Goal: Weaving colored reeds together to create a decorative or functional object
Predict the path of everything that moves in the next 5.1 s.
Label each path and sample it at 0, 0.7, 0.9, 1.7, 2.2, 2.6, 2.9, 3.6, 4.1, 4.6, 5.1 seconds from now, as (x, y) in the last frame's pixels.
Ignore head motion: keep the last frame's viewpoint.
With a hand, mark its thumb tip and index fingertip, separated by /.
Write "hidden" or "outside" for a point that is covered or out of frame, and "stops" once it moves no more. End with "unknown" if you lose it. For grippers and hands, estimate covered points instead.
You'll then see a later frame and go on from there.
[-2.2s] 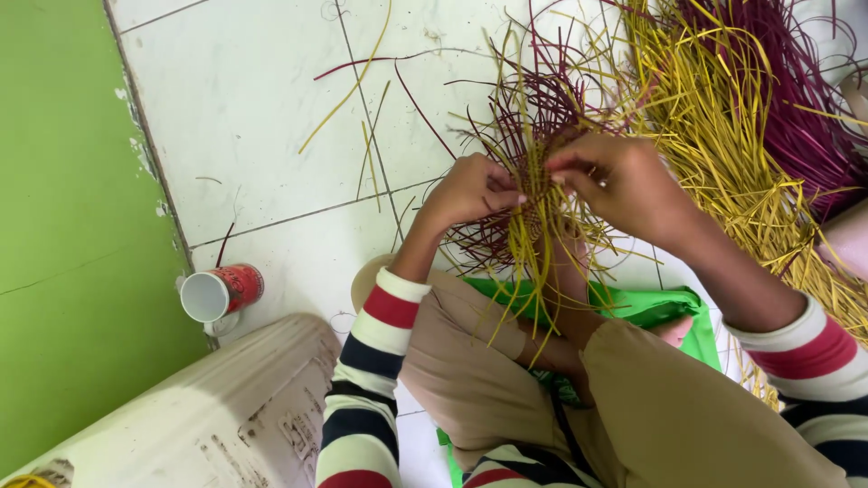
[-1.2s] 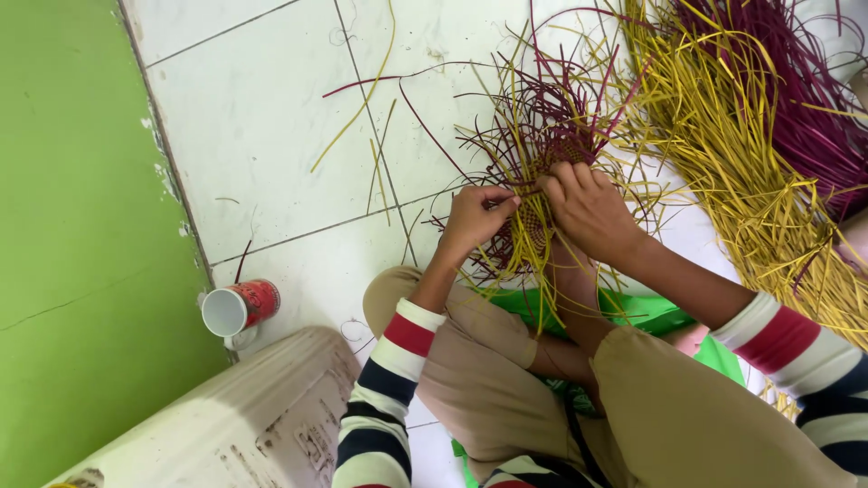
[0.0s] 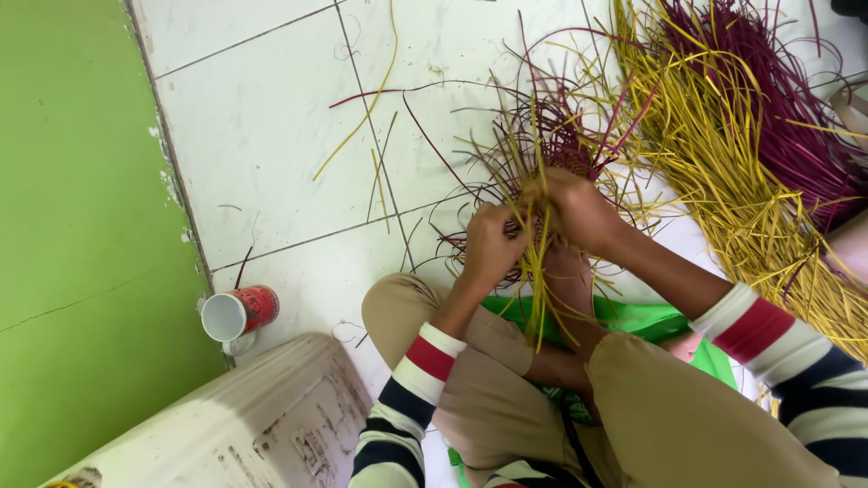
left hand: (532, 218)/(530, 214) (525, 215)/(519, 210) (525, 210)/(523, 215) (528, 209)/(531, 206) (539, 204)/(533, 221) (535, 208)/(535, 205) (539, 209)/(538, 212) (529, 207)/(534, 205) (536, 200)/(537, 202) (546, 206)/(542, 199) (540, 201)/(531, 209)
right hand: (530, 201)/(524, 195) (531, 210)/(537, 204) (545, 230)/(544, 227) (536, 208)/(548, 205) (537, 195)/(551, 196) (544, 205)/(554, 200) (553, 197)/(556, 203) (549, 211)/(559, 210) (547, 200)/(562, 202) (549, 203)/(551, 199) (521, 300)/(515, 294)

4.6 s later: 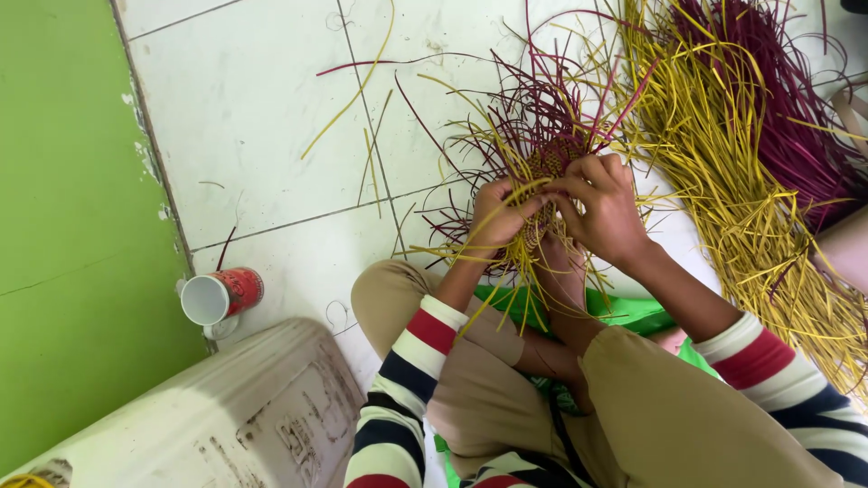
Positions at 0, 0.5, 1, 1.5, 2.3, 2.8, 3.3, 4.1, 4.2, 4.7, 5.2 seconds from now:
left hand: (546, 197)/(542, 190) (541, 192)/(530, 199) (549, 194)/(535, 191) (541, 192)/(534, 185) (516, 202)/(510, 193) (514, 203)/(514, 197) (520, 203)/(521, 198) (523, 195)/(521, 190) (520, 192)/(520, 190) (521, 196)/(521, 191) (530, 197)/(525, 200)
right hand: (550, 195)/(552, 190) (515, 292)/(509, 285) (547, 194)/(547, 187) (555, 202)/(553, 191) (548, 185)/(544, 181) (526, 210)/(523, 199) (524, 199)/(521, 188) (531, 196)/(535, 189) (534, 213)/(537, 211) (537, 201)/(544, 205) (538, 182)/(549, 180)

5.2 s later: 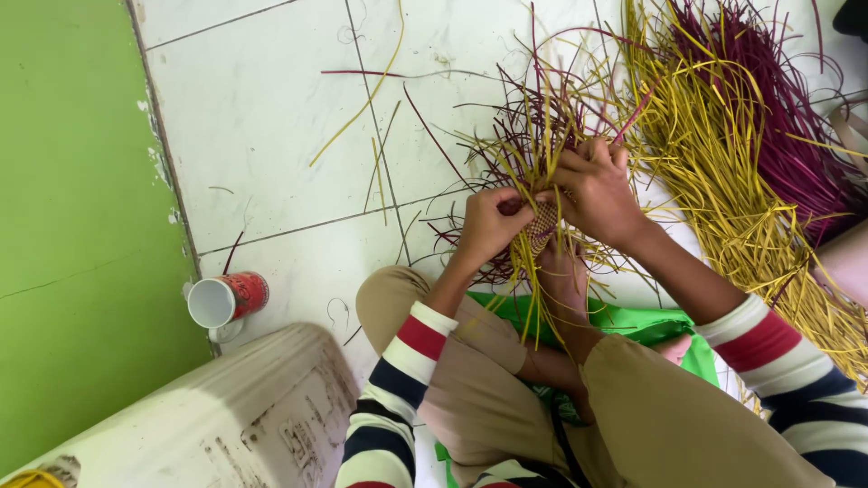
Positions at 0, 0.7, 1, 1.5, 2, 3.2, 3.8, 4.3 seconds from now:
left hand: (535, 206)/(531, 210) (545, 209)/(539, 208) (539, 204)/(540, 203) (548, 201)/(530, 215) (542, 198)/(540, 193) (541, 199)/(537, 194) (541, 199)/(535, 195) (537, 198)/(533, 201)

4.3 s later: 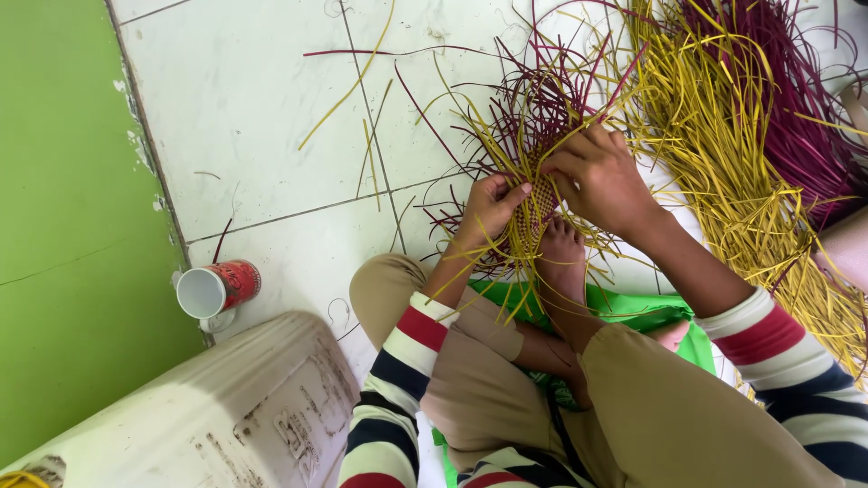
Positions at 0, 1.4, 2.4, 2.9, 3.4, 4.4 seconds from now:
left hand: (535, 182)/(531, 186) (531, 188)/(521, 160) (531, 188)/(530, 187) stops
right hand: (551, 171)/(547, 171) (560, 177)/(553, 185) (552, 197)/(543, 175) (549, 201)/(548, 200) (537, 188)/(538, 183) (539, 209)/(542, 209)

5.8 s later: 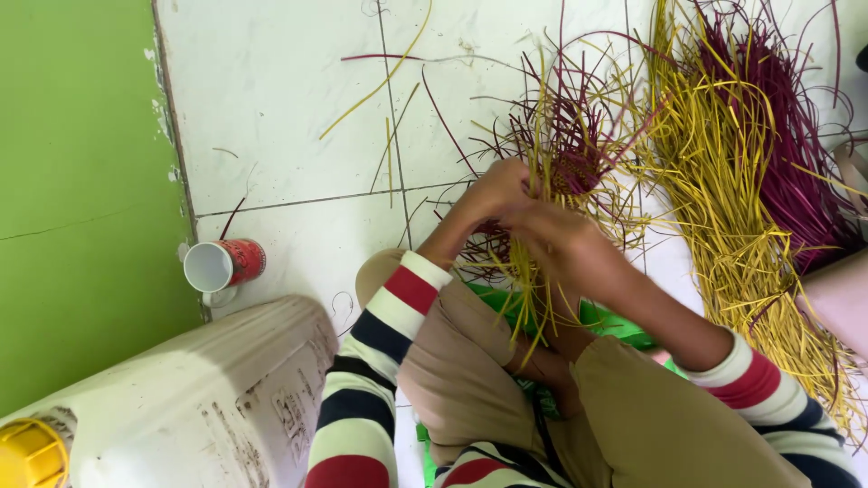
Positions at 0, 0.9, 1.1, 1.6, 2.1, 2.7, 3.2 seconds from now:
left hand: (552, 211)/(540, 204) (530, 206)/(531, 205) (529, 202)/(529, 199) (540, 207)/(536, 200) (536, 203)/(537, 196) (537, 200)/(539, 197) (548, 207)/(541, 205)
right hand: (517, 231)/(504, 231) (528, 196)/(542, 194) (534, 201)/(546, 201) (534, 190)/(550, 186) (544, 211)/(558, 207) (543, 216)/(555, 215) (548, 187)/(561, 185)

